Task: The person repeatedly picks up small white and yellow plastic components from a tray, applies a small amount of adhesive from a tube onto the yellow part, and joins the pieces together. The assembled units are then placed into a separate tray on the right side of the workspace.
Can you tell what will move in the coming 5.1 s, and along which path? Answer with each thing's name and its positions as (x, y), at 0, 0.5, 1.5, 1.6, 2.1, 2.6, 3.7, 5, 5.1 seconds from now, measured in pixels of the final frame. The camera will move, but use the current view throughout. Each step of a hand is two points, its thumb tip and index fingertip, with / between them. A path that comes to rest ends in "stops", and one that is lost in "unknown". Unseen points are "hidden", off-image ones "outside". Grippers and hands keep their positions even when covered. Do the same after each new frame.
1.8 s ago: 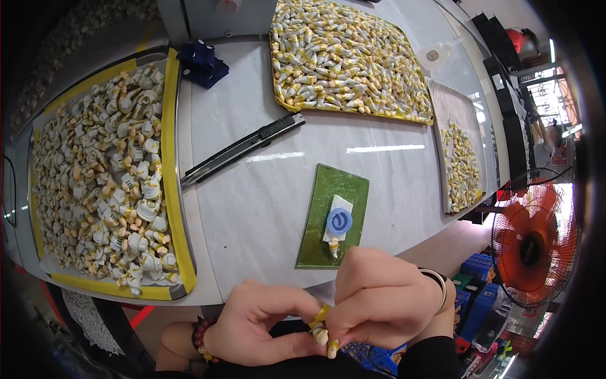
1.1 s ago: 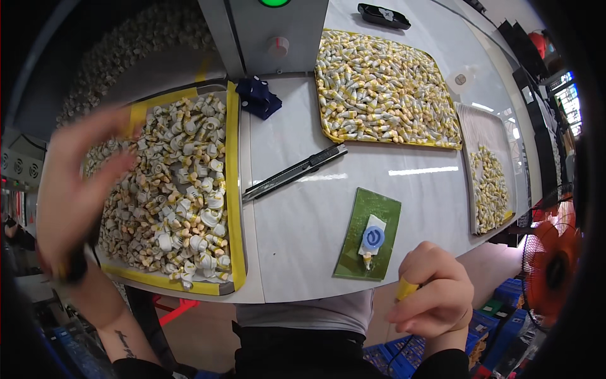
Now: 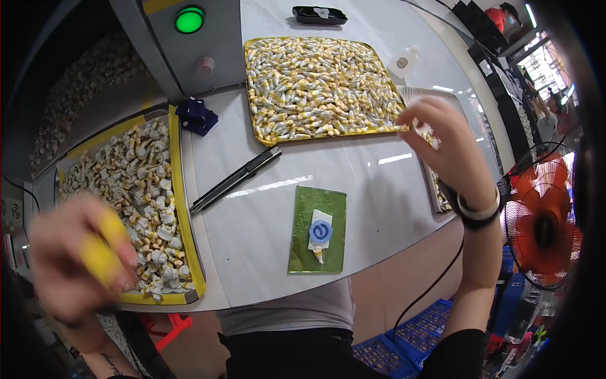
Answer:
white and yellow figurine torso: hidden (256, 336) (269, 311) (266, 320) (269, 324) (277, 310) (295, 321) (247, 318) (248, 318)
small white and yellow figurine arm: hidden hidden (337, 228) (333, 228) (322, 251) (306, 282) (304, 325) (259, 328) (261, 328)
left hand: (124, 281)/(116, 253) (248, 354)/(275, 325) (251, 308)/(289, 312) (244, 316)/(287, 323) (247, 332)/(287, 309) (251, 307)/(290, 302) (297, 338)/(298, 303) (253, 336)/(242, 297) (256, 337)/(246, 298)
right hand: (404, 138)/(405, 127) (387, 112)/(387, 108) (358, 238)/(345, 224) (357, 236)/(345, 221) (345, 244)/(340, 235) (324, 283)/(311, 274) (328, 315)/(311, 315) (451, 171)/(449, 164) (449, 168)/(448, 161)

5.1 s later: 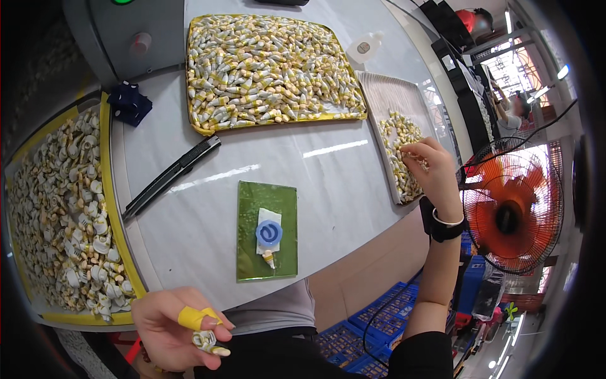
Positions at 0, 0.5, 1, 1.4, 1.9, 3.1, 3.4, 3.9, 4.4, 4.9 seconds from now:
white and yellow figurine torso: (205, 340) (206, 343) (220, 352) (224, 350) (248, 348) (250, 339) (250, 341) (250, 359) hidden hidden
small white and yellow figurine arm: (221, 351) (223, 357) (240, 365) (245, 365) (270, 354) (257, 353) hidden hidden hidden hidden
small white and yellow figurine arm: hidden hidden hidden hidden (263, 337) (262, 346) (259, 352) hidden hidden hidden
left hand: (218, 362)/(197, 317) (220, 368)/(200, 321) (231, 377)/(220, 333) outside/(222, 338) (264, 356)/(248, 324) (267, 353)/(247, 321) (255, 353)/(256, 327) (241, 363)/(240, 340) (69, 80)/(72, 49) (63, 63)/(70, 46)
right hand: (409, 158)/(408, 151) (408, 175)/(405, 160) (305, 248)/(293, 233) (300, 263)/(287, 252) (273, 333)/(278, 335) (272, 346)/(270, 343) (266, 349)/(255, 339) (275, 357)/(268, 345) (303, 335)/(303, 328) (349, 273)/(358, 268)

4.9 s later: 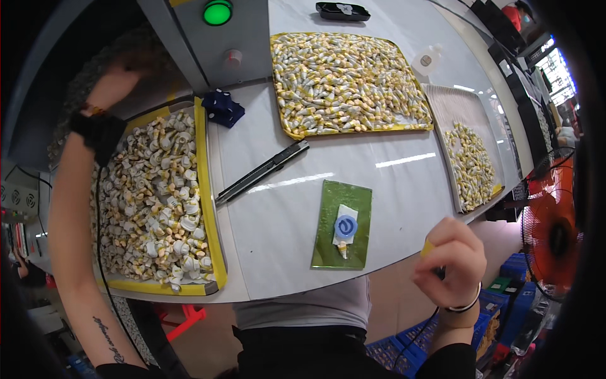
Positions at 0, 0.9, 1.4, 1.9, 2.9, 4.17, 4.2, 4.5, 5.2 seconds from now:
white and yellow figurine torso: hidden (246, 296) (280, 291) (293, 310) (316, 319) (309, 323) (305, 321) (288, 311) (294, 312)
small white and yellow figurine arm: hidden hidden (363, 224) hidden hidden (327, 331) (323, 329) (299, 320) (308, 323)
left hand: (146, 69)/(149, 55) (229, 264)/(247, 291) (262, 285)/(297, 280) (273, 314)/(313, 296) (299, 302)/(326, 317) (323, 342)/(317, 306) (317, 341)/(311, 305) (298, 325)/(280, 286) (302, 330)/(299, 293)
right hand: (409, 269)/(417, 262) (407, 116)/(401, 109) (385, 231)/(372, 216) (375, 241)/(360, 224) (334, 305)/(320, 300) (389, 296)/(385, 291) (409, 279)/(410, 269) (480, 205)/(484, 192) (438, 224)/(441, 213)

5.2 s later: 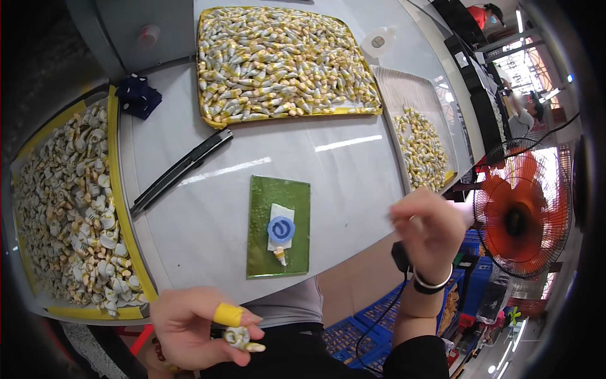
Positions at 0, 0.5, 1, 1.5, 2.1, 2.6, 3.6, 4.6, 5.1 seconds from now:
white and yellow figurine torso: (237, 336) (231, 341) (228, 340) (260, 340) (273, 352) (272, 353) (274, 347) hidden hidden
small white and yellow figurine arm: (255, 348) (249, 352) (246, 350) (282, 347) (288, 358) (286, 359) hidden hidden hidden
small white and yellow figurine arm: hidden hidden hidden (284, 334) (277, 342) (278, 344) (283, 358) hidden hidden
left hand: (251, 355)/(237, 314) (241, 363)/(231, 320) (237, 368)/(229, 321) (278, 352)/(253, 324) (278, 357)/(259, 342) (280, 356)/(260, 340) (276, 360)/(269, 336) (93, 60)/(94, 42) (50, 254)/(52, 212)
right hand: (390, 218)/(394, 206) (323, 239)/(304, 230) (316, 254)/(298, 239) (290, 321)/(298, 327) (283, 344)/(294, 341) (285, 345)/(290, 341) (282, 353)/(279, 342) (312, 333)/(320, 326) (384, 162)/(384, 149)

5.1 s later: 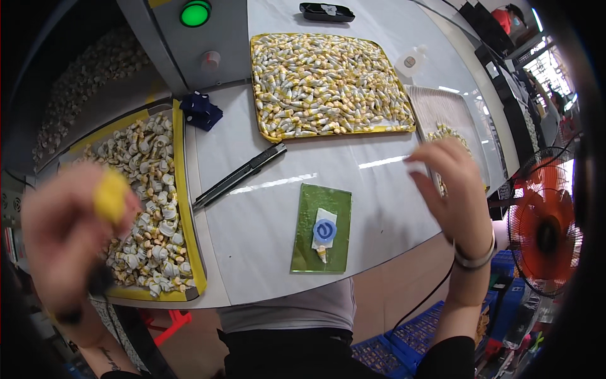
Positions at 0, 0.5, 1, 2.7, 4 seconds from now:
white and yellow figurine torso: hidden (271, 358) (276, 325) (278, 323) (249, 317)
small white and yellow figurine arm: hidden (381, 107) hidden (286, 330) (252, 327)
left hand: (108, 232)/(115, 198) outside/(292, 353) (269, 347)/(292, 311) (283, 330)/(292, 308) (236, 333)/(253, 298)
right hand: (417, 173)/(416, 161) (390, 110)/(390, 104) (355, 240)/(339, 227) (402, 268)/(398, 264) (468, 183)/(463, 182)

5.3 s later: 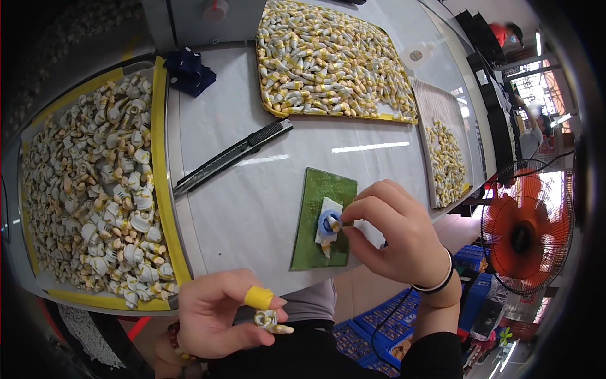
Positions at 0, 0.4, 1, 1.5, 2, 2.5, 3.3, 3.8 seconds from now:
white and yellow figurine torso: (266, 320) (269, 322) (267, 323) (264, 327) (257, 323) (255, 322) (259, 326) (281, 333)
small white and yellow figurine arm: (283, 330) (288, 332) (285, 334) (282, 337) (269, 334) (268, 333) (275, 337) (303, 340)
small white and yellow figurine arm: (334, 224) (334, 224) (339, 209) (344, 197) stops
left hand: (275, 340)/(270, 301) (276, 342)/(273, 303) (280, 349)/(270, 306) (276, 349)/(269, 308) (263, 343)/(256, 305) (263, 342)/(254, 301) (269, 348)/(262, 307) (300, 356)/(277, 318)
right hand: (357, 229)/(354, 218) (347, 231)/(350, 222) (360, 224)/(365, 214) (423, 190)/(432, 182) (454, 174)/(455, 169) (448, 172)/(447, 163) (352, 242)/(343, 225) (354, 247)/(348, 232)

